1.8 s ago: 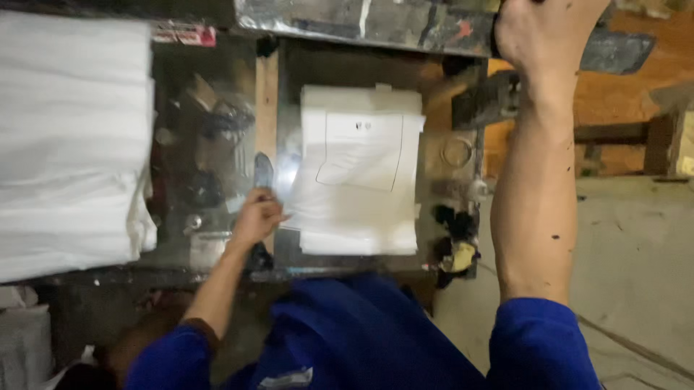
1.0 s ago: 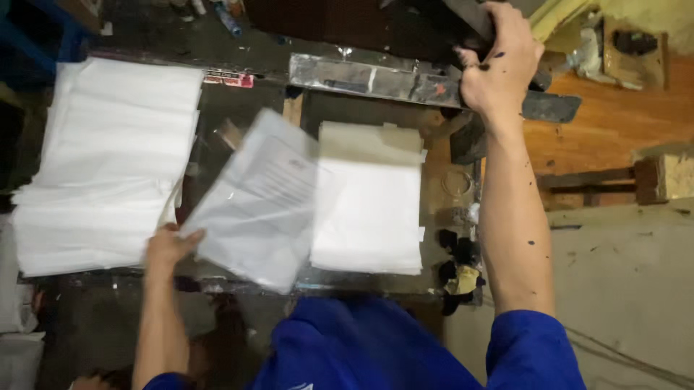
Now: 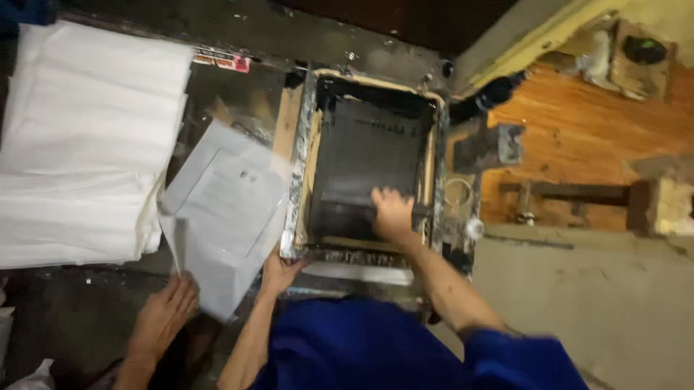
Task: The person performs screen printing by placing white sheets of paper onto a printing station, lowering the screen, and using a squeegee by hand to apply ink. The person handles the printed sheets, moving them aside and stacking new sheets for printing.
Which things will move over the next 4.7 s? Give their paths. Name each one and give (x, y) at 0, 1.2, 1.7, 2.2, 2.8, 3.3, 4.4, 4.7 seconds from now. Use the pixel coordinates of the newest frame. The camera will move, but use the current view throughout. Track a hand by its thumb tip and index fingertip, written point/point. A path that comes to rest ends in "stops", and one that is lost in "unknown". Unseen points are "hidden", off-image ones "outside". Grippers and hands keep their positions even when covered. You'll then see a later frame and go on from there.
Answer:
hinged screen printing frame: (369, 168) (367, 169) (435, 112) (456, 56) (371, 165) (364, 155) (447, 45) (450, 1)
ink-stained squeegee: (374, 206) (373, 220) (504, 72) (560, 40) (376, 222) (381, 101) (555, 14) (457, 123)
translucent white sheet: hidden hidden (372, 202) (278, 208) (111, 268) hidden hidden hidden
translucent white sheet: hidden hidden hidden (397, 197) hidden hidden (368, 193) (263, 183)
left hand: (312, 259)/(294, 245) (301, 251)/(285, 259) (327, 248)/(317, 233) (214, 238)/(210, 220) (290, 249)/(295, 253) (283, 243)/(288, 249) (337, 234)/(333, 233) (194, 196)/(199, 180)
right hand: (370, 213)/(376, 189) (378, 232)/(373, 215) (506, 105)/(536, 64) (534, 33)/(538, 25) (377, 240)/(378, 210) (380, 117)/(383, 94) (529, 13)/outside outside

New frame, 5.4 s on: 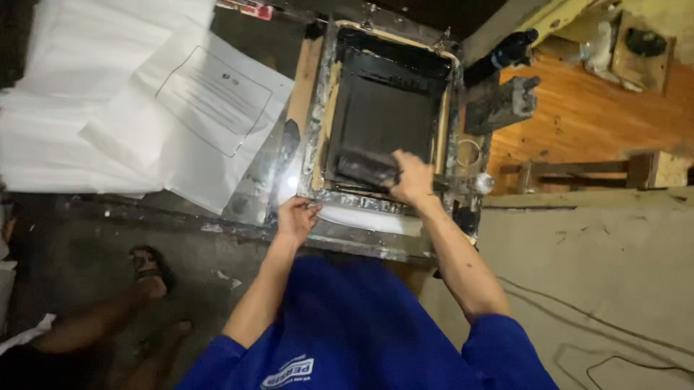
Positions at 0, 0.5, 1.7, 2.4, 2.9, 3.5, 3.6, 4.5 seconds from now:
hinged screen printing frame: (385, 119) (377, 118) hidden (413, 71) (387, 112) (379, 120) (380, 117) hidden
ink-stained squeegee: (382, 173) (395, 61) hidden (487, 56) (378, 181) (398, 91) (384, 142) hidden
translucent white sheet: hidden hidden (378, 139) (195, 135) (177, 152) hidden hidden hidden
translucent white sheet: hidden hidden hidden (375, 173) hidden hidden hidden (368, 134)
left hand: (304, 199)/(303, 203) (297, 196)/(298, 201) (336, 176)/(330, 172) (205, 156)/(198, 140) (297, 186)/(298, 189) (298, 189)/(297, 186) (297, 188)/(296, 178) (300, 173)/(298, 169)
right hand: (389, 185)/(392, 156) (396, 76)/(401, 55) unknown

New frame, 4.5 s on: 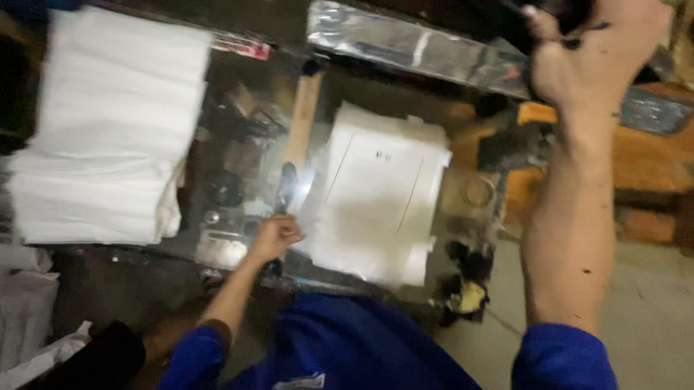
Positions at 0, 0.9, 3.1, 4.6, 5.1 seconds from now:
hinged screen printing frame: hidden (381, 172) (438, 111) (378, 182) (426, 99)
ink-stained squeegee: hidden (384, 238) (532, 85) (383, 245) (516, 82)
translucent white sheet: (371, 197) (214, 209) hidden hidden hidden
translucent white sheet: hidden hidden (383, 217) hidden (374, 196)
left hand: (300, 238)/(298, 234) (296, 252)/(299, 255) (186, 215)/(166, 188) (302, 266)/(294, 265) (341, 238)/(328, 221)

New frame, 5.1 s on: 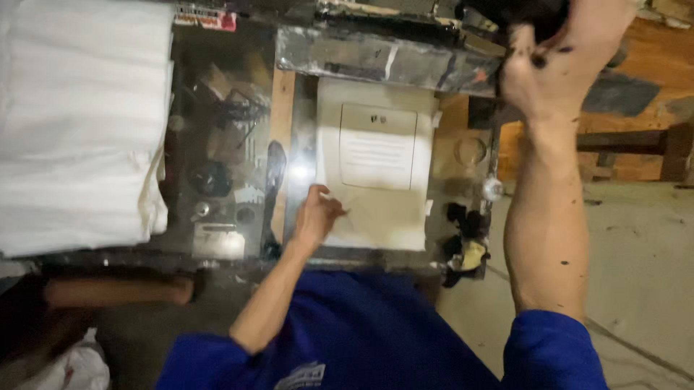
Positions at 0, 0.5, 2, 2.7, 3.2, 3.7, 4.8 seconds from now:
hinged screen printing frame: (434, 49) (451, 34) (373, 138) outside (408, 85) (382, 150) (365, 123)
ink-stained squeegee: (537, 16) outside (383, 202) outside (456, 88) (402, 173) (379, 176)
translucent white sheet: (374, 165) (244, 182) (234, 182) (234, 182) (234, 182) hidden hidden
translucent white sheet: hidden (381, 174) hidden (373, 159) (339, 150) (206, 212) hidden
left hand: (344, 212)/(328, 197) (192, 231)/(184, 215) (303, 238)/(297, 236) (337, 211)/(327, 208) (281, 199)/(274, 179) (295, 250)/(285, 225) (298, 233)/(289, 242)
right hand: (539, 14)/outside outside (393, 217)/(387, 191) outside unknown

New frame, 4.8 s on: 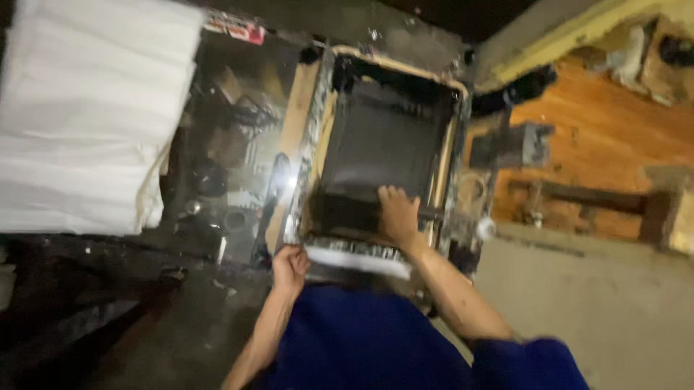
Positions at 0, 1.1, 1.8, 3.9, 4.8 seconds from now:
hinged screen printing frame: (380, 154) hidden (381, 158) (508, 32) hidden
translucent white sheet: hidden (380, 190) hidden (378, 181) (239, 196)
left hand: (299, 251)/(289, 258) (206, 245)/(179, 230) (290, 241)/(292, 244) (326, 216)/(319, 212) (323, 228)/(316, 238)

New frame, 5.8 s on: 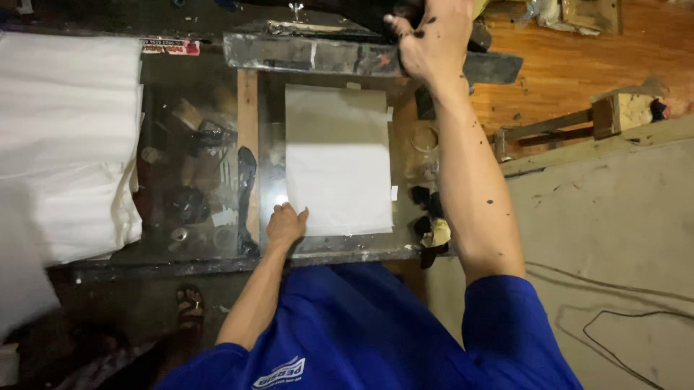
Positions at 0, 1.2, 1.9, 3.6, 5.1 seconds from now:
hinged screen printing frame: (358, 43) (332, 131) (327, 121) (358, 17) (347, 54)
ink-stained squeegee: (423, 13) (345, 166) (344, 80) outside (395, 12)
translucent white sheet: (338, 160) hidden hidden (200, 174) (203, 176)
translucent white sheet: hidden hidden hidden (336, 133) (330, 163)
left hand: (306, 211)/(287, 211) (293, 223)/(277, 218) (288, 217)/(266, 215) (176, 223)/(157, 214) (295, 213)/(291, 216)
right hand: (393, 14)/(420, 8) (347, 177)/(342, 147) (348, 97)/(341, 72) (404, 19)/outside (394, 38)/outside

